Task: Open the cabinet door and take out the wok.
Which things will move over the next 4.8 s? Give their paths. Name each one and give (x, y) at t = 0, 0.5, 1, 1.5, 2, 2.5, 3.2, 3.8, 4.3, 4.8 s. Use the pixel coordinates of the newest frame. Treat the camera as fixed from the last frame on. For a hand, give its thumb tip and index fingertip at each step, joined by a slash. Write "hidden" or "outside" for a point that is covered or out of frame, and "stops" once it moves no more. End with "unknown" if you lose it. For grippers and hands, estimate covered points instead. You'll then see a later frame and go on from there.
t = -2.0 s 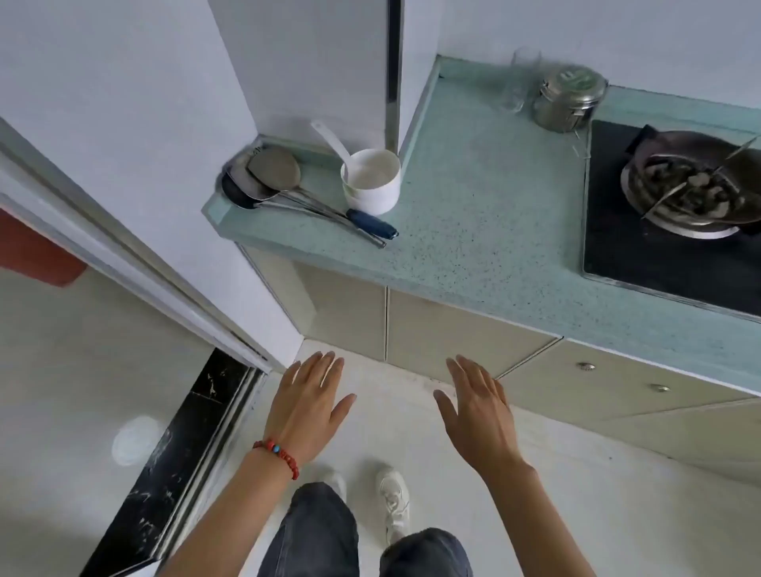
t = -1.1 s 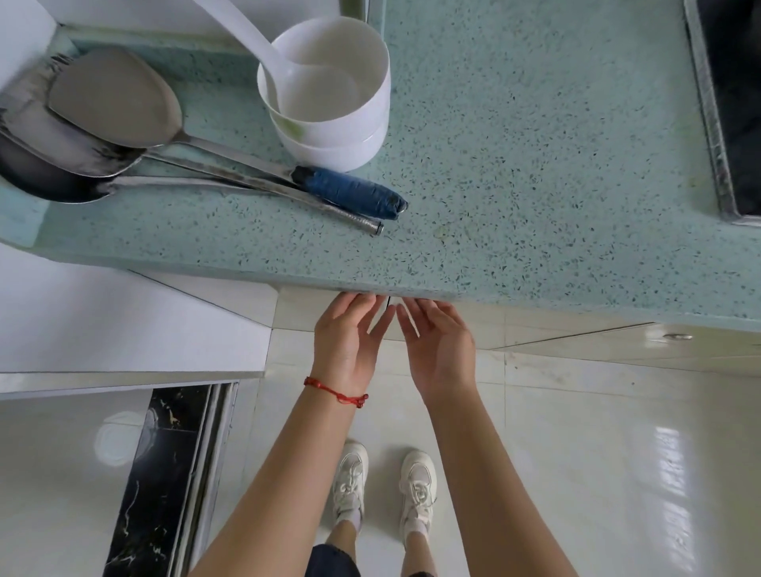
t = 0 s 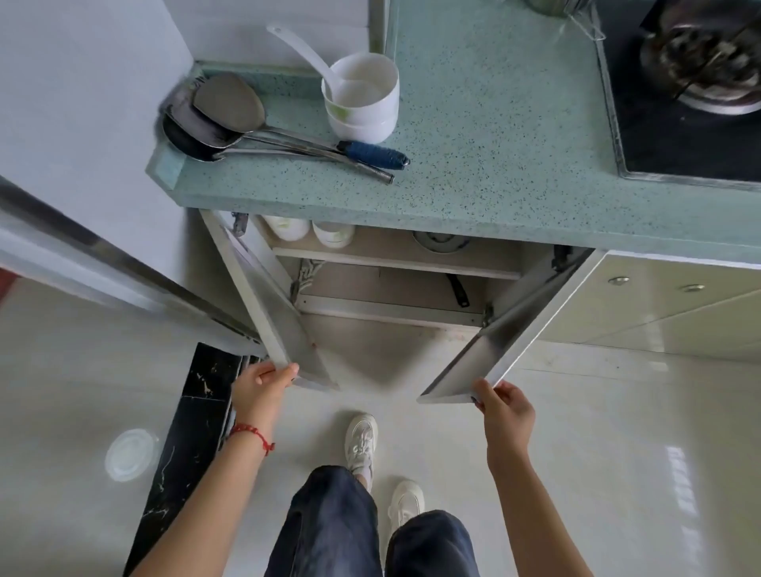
beige cabinet door: (269, 309) (251, 323) (223, 320) stops
beige cabinet door: (511, 339) (538, 364) (581, 383) stops
black wok with long handle: (449, 274) (449, 274) (449, 274) (449, 274) (449, 274) (449, 274) (431, 268) (430, 279) (429, 281) (427, 293)
left hand: (297, 363)/(291, 371) (220, 400)/(209, 397) (279, 449)/(267, 418) (340, 404)/(322, 382) (393, 345)/(378, 328) (408, 310)/(396, 305) (420, 313)/(409, 308) (442, 310)/(438, 310) (442, 312)/(442, 312) (436, 336)/(438, 334)
right hand: (476, 380)/(478, 389) (566, 450)/(562, 453) (481, 477)/(509, 453) (468, 405)/(484, 374) (467, 350)/(479, 333) (455, 319)/(465, 308) (440, 304)/(446, 303) (436, 334)/(444, 333) (437, 322)/(436, 329) (433, 348)/(433, 356)

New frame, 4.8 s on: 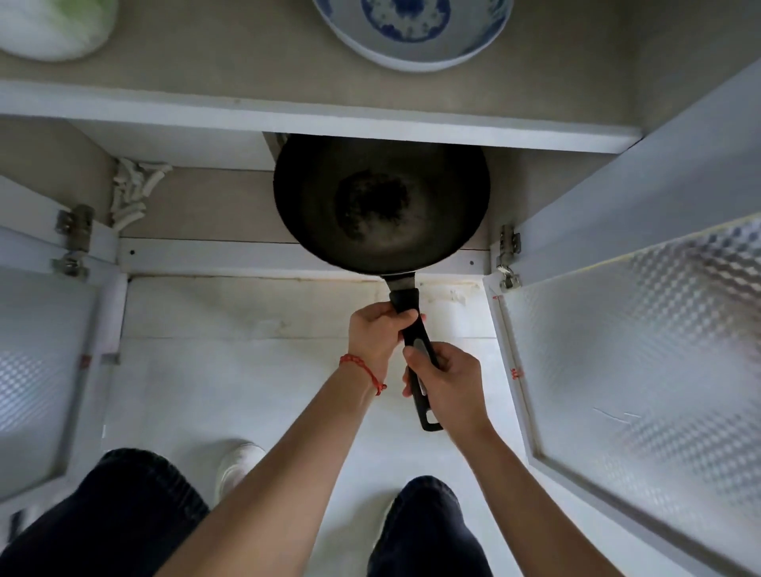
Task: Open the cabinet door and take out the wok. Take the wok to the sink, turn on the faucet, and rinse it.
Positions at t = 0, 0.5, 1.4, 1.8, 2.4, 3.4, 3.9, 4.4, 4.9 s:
left hand: (412, 314)/(418, 311) (436, 526)/(450, 527) unknown
right hand: (408, 347)/(409, 366) outside unknown

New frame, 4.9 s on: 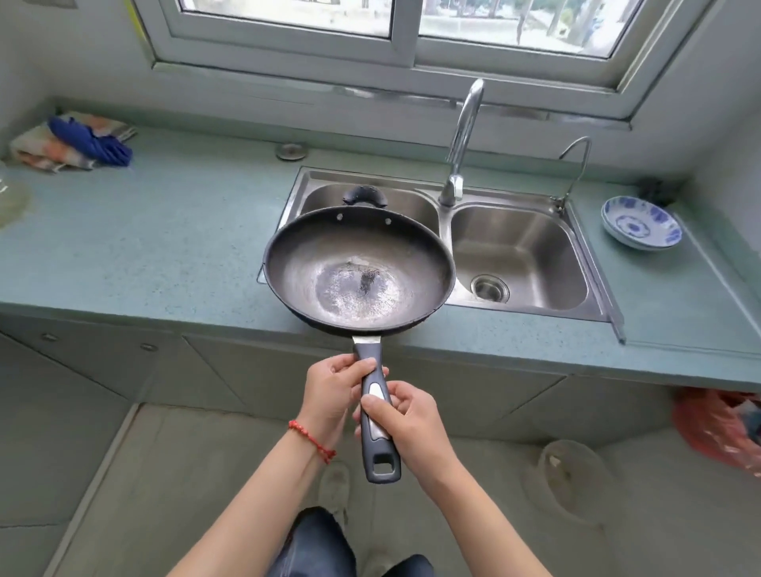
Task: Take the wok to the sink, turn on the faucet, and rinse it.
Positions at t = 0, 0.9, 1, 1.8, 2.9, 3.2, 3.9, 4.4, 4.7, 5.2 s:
black wok with long handle: (359, 270) (371, 223) (371, 223) (371, 223) (386, 223) (385, 225) (367, 221) (361, 218) (363, 210) (368, 206)
chrome faucet lever: (458, 188) (458, 188) (458, 188) (458, 188) (465, 176) stops
left hand: (374, 362)/(379, 367) (374, 275)/(376, 283) (374, 271)/(378, 278) (373, 271)/(370, 275) (376, 272)/(373, 276) (376, 273)/(371, 280) (373, 269)/(370, 273) (378, 265)/(380, 282) (381, 271)/(384, 281) (392, 286)/(392, 283)
right hand: (361, 401)/(357, 397) (359, 272)/(356, 292) (359, 268)/(356, 286) (421, 244)/(416, 246) (466, 189)/(467, 189) (467, 185)/(466, 185) (360, 268)/(359, 281) (354, 271)/(353, 272) (357, 278)/(358, 281) (371, 292)/(376, 293)

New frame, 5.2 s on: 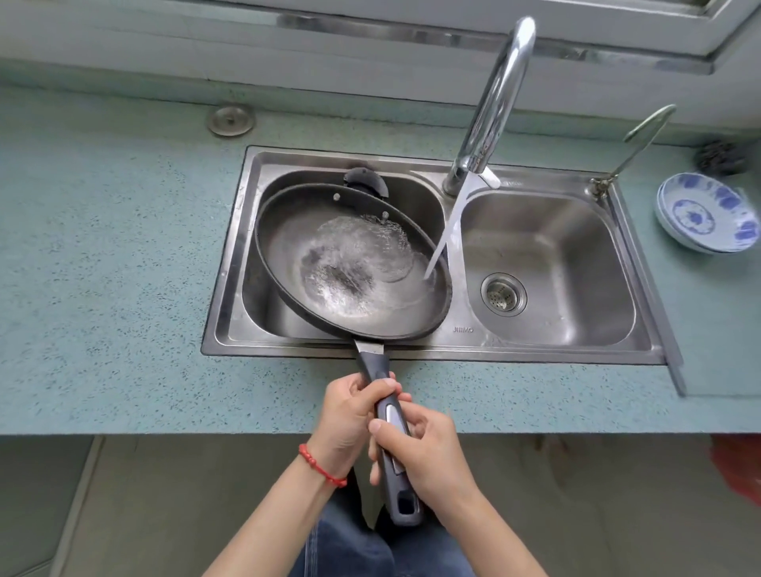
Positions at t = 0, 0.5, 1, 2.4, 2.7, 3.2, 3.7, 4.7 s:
black wok with long handle: (353, 263) (346, 208) (348, 213) (360, 262) (390, 266) (437, 273) (430, 268) (412, 267)
left hand: (397, 383)/(397, 384) (402, 373)/(398, 373) (404, 359)/(407, 360) (401, 374)/(396, 376) (424, 373)/(418, 376) (454, 376)/(450, 381) (446, 367)/(446, 370) (438, 362)/(441, 366)
right hand: (369, 423)/(377, 437) (382, 430)/(376, 422) (384, 429)/(395, 434) (388, 438)/(377, 434) (404, 431)/(392, 426) (432, 428)/(428, 432) (426, 421)/(424, 424) (427, 408)/(423, 423)

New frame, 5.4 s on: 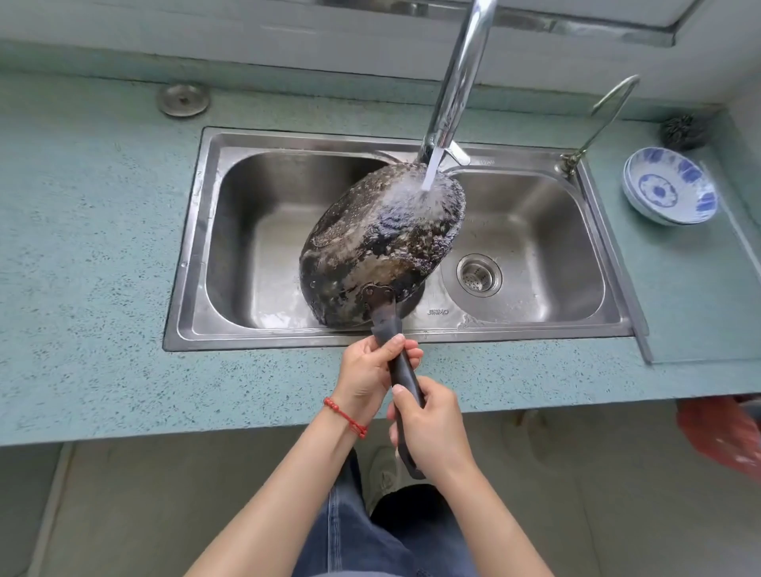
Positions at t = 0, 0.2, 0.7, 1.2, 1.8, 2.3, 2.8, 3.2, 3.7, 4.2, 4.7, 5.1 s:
black wok with long handle: (382, 245) (381, 246) (392, 239) (382, 248) (321, 237) (282, 214) (264, 196) (241, 174) (275, 191) (313, 234) (334, 259) (331, 264)
left hand: (405, 336)/(408, 339) (407, 338)/(411, 343) (425, 346)/(422, 349) (404, 345)/(409, 350) (392, 342)/(399, 340) (382, 335)/(385, 339) (365, 335)/(377, 333) (365, 333)/(368, 341) (357, 337)/(366, 343) (361, 348)/(368, 356) (364, 361)/(373, 372) (355, 349)/(363, 362)
right hand: (396, 386)/(395, 409) (398, 388)/(396, 407) (405, 396)/(402, 408) (394, 399)/(393, 420) (372, 409)/(377, 407) (360, 384)/(385, 413) (348, 414)/(357, 421) (359, 397)/(355, 408) (360, 401)/(351, 419) (351, 410)/(341, 442) (347, 420)/(336, 448) (335, 394)/(328, 426)

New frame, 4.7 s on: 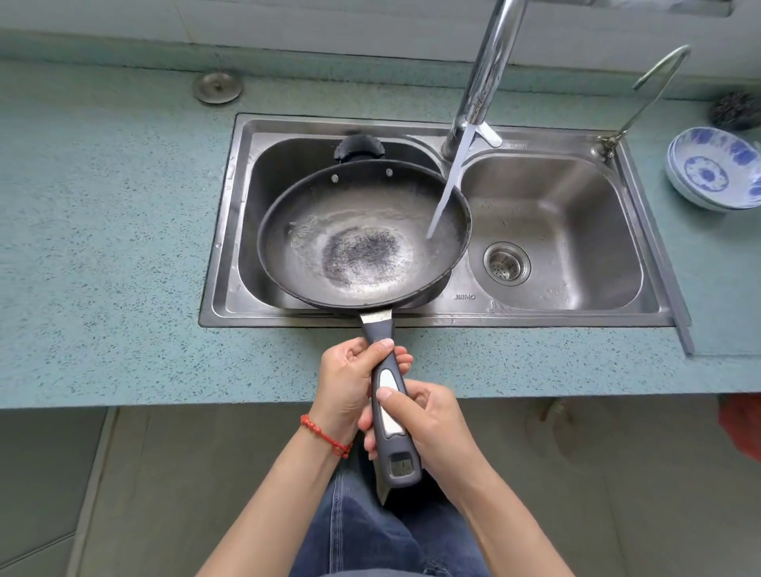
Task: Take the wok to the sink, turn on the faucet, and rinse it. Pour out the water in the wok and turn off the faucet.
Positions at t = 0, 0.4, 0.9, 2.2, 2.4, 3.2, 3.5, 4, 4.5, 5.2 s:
black wok with long handle: (364, 236) (361, 241) (350, 241) (375, 229) (376, 229) (369, 233) (355, 240) (342, 243) (340, 232) (318, 193)
chrome faucet lever: (490, 136) (490, 136) (490, 136) (490, 127) (489, 132) (473, 146) stops
left hand: (391, 339)/(400, 350) (382, 327)/(390, 340) (371, 309)/(380, 320) (377, 321)/(376, 325) (375, 323)/(374, 327) (374, 323)/(375, 325) (374, 321)/(371, 328) (369, 311)/(376, 330) (382, 330)/(385, 345) (389, 332)/(397, 319)
right hand: (376, 392)/(364, 417) (364, 367)/(356, 397) (341, 339)/(346, 356) (490, 143)/(484, 150) (488, 154)/(484, 158) (459, 189)/(454, 198) (401, 288)/(394, 305) (345, 324)/(343, 340) (345, 351)/(353, 377) (358, 404)/(371, 415)

